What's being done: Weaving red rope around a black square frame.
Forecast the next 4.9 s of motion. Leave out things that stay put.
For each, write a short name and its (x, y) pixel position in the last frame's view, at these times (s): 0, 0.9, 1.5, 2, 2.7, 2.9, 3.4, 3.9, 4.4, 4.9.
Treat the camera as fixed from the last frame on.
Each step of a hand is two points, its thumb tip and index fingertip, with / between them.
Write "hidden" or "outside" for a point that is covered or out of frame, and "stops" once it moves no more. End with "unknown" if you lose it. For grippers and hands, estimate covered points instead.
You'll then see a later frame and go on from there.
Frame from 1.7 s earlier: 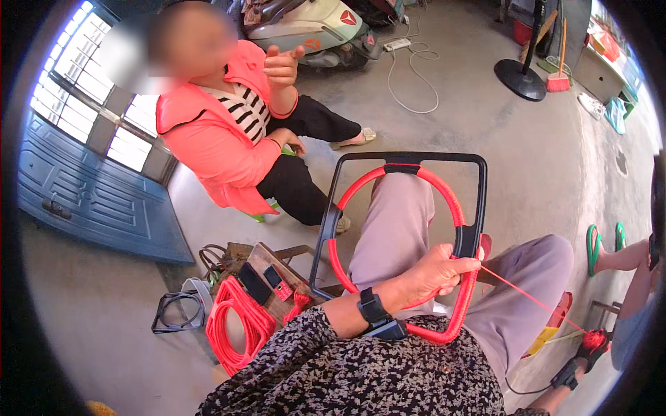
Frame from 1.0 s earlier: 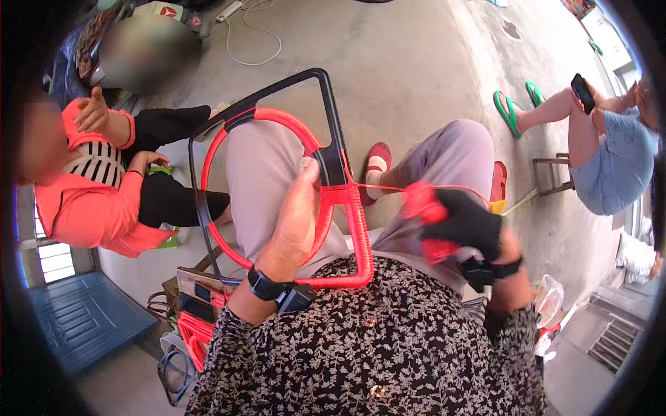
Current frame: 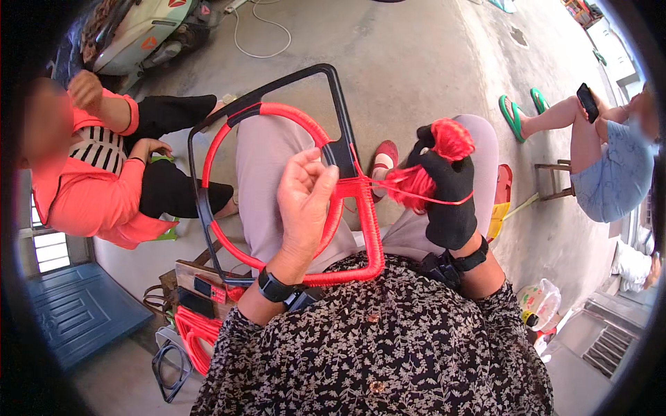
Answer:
black square frame with red-wrapped ring: (283, 182) (281, 184) (279, 187) (280, 186) (272, 191) (269, 198) (268, 199) (277, 195) (271, 191) (275, 189)
small bundle of red rope: (432, 164) (494, 175) (418, 195) (449, 181) (440, 182) (464, 167) (293, 137) (312, 157) (435, 150) (396, 179)
left hand: (328, 168)/(320, 152) (341, 180)/(349, 172) (332, 176)/(347, 178) (342, 175)/(352, 177) (335, 176)/(342, 182) (335, 176)/(345, 185) (303, 168)/(321, 155) (338, 179)/(350, 167) (328, 174)/(344, 162) (334, 182)/(342, 162)
right hand: (422, 151)/(422, 133) (504, 152)/(492, 142) (428, 170)/(418, 167) (465, 148)/(458, 153) (458, 159)/(445, 156) (481, 140)/(465, 134) (357, 181)/(337, 159) (376, 182)/(372, 166) (431, 155)/(428, 145) (388, 168)/(375, 161)

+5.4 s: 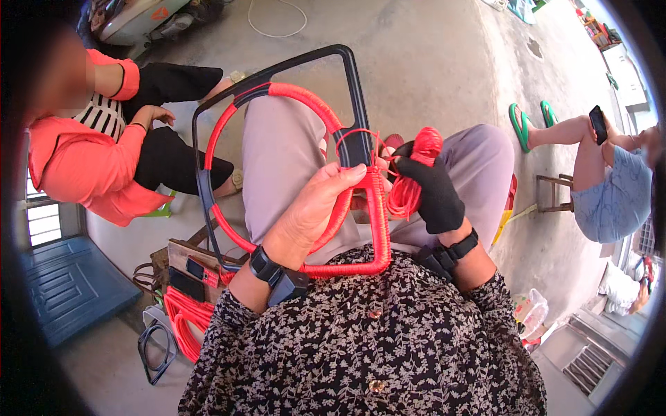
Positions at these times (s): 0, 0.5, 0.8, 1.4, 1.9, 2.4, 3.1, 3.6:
small bundle of red rope: (412, 175) (413, 171) (420, 180) (460, 197) (432, 195) (522, 198) (561, 240) (452, 269)
left hand: (362, 165)/(382, 166) (365, 168)/(381, 160) (355, 167)/(363, 157) (359, 165)/(365, 159) (364, 170)/(362, 170) (356, 154)/(363, 161) (391, 178)/(387, 189) (369, 158)/(376, 171)
right hand: (399, 162)/(397, 162) (396, 160)/(388, 149) (399, 186)/(398, 170) (436, 191)/(430, 183) (431, 187)/(417, 170) (543, 170)/(520, 160) (548, 208)/(541, 200) (470, 242)/(468, 232)

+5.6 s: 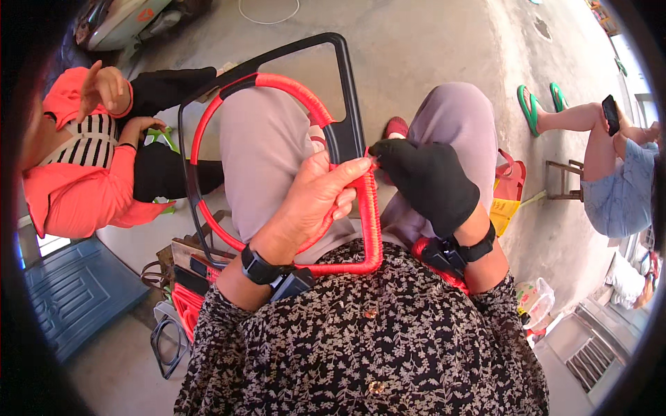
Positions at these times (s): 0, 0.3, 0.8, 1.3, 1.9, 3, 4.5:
black square frame with red-wrapped ring: (279, 161) (275, 163) (276, 165) (275, 162) (267, 178) (261, 183) (274, 175)
left hand: (364, 160)/(366, 165) (369, 172)/(364, 175) (366, 166)/(365, 171) (363, 158)/(364, 165) (375, 173)/(377, 184) (373, 171)/(373, 178) (364, 178)/(361, 179)
right hand: (387, 167)/(380, 158) (381, 159)/(389, 155) (401, 152)/(388, 128) (395, 161)/(391, 148) (399, 172)/(383, 156) (395, 173)/(383, 160) (437, 138)/(436, 164)

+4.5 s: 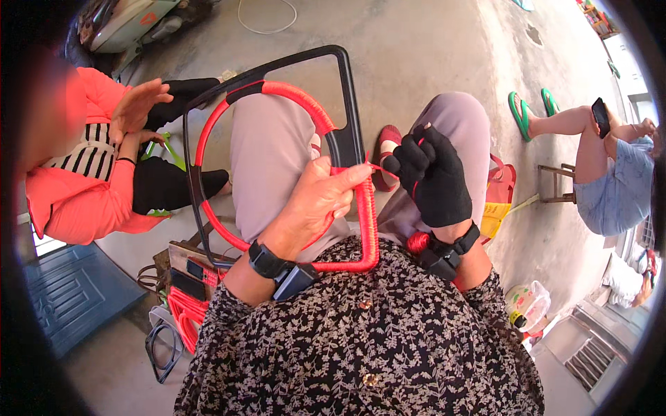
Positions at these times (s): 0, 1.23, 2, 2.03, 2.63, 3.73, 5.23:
small bundle of red rope: (425, 248) (425, 248) (442, 264) (442, 265) (379, 220) (381, 164) (418, 171)
left hand: (364, 169)/(362, 170) (332, 168)/(337, 179) (343, 164)/(355, 167) (344, 165)/(356, 168) (333, 163)/(347, 156) (324, 157)/(324, 137) (344, 165)/(358, 154)
right hand: (432, 129)/(432, 154) (372, 175)/(373, 179) (453, 264)/(460, 247) (448, 277)/(457, 258) (388, 212)/(388, 201) (405, 187)/(412, 159) (393, 163)/(394, 141)

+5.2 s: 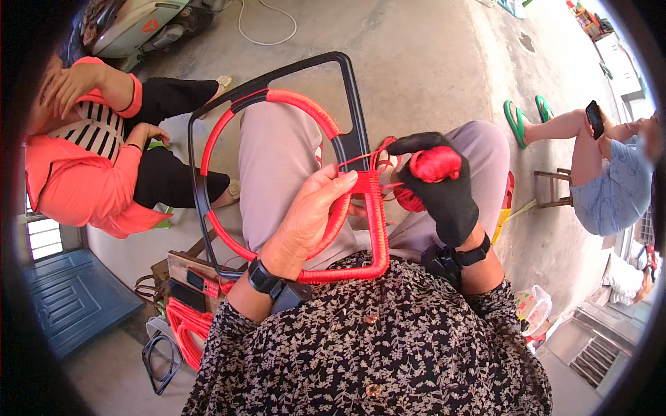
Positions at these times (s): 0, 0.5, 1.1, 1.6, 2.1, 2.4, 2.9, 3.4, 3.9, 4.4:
small bundle of red rope: (425, 177) (404, 174) (479, 184) (488, 188) (402, 198) (414, 190) (414, 200) (513, 213) (523, 222) (512, 161)
left hand: (351, 171)/(365, 161) (356, 175)/(369, 165) (344, 171)/(360, 164) (330, 169)/(349, 168) (331, 174)/(340, 183) (343, 173)/(354, 181) (343, 177)/(348, 188) (332, 167)/(345, 165) (357, 182)/(356, 171) (333, 158)/(348, 157)
right hand: (400, 169)/(401, 147) (382, 160)/(377, 143) (485, 155)/(475, 140) (506, 156)/(489, 144) (420, 161)/(401, 162) (431, 145)/(423, 151) (423, 160)/(412, 161) (537, 187)/(515, 175) (539, 207)/(524, 196) (519, 154)/(521, 137)

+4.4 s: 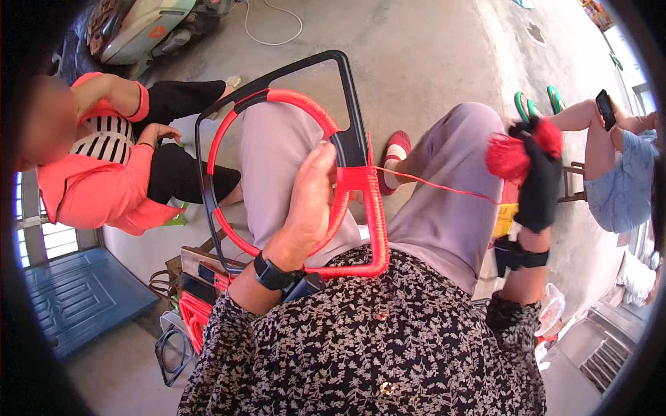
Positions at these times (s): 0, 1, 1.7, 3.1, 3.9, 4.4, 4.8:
black square frame with red-wrapped ring: (289, 172) (286, 171) (288, 169) (296, 173) (303, 167) (295, 169) (294, 169)
small bundle of red rope: (520, 151) (393, 129) (347, 200) (421, 141) (462, 191) (427, 180) (417, 193)
left hand: (338, 150)/(353, 149) (330, 157)/(347, 149) (343, 164)/(357, 146) (303, 163)/(325, 142) (368, 166)/(378, 152) (366, 166)/(377, 154) (369, 163)/(376, 158)
right hand: (529, 144)/(530, 126) (416, 133)/(416, 118) (436, 198)/(437, 176) (427, 141)/(421, 121) (443, 183)/(434, 156) (398, 186)/(400, 169) (405, 193)/(394, 171)

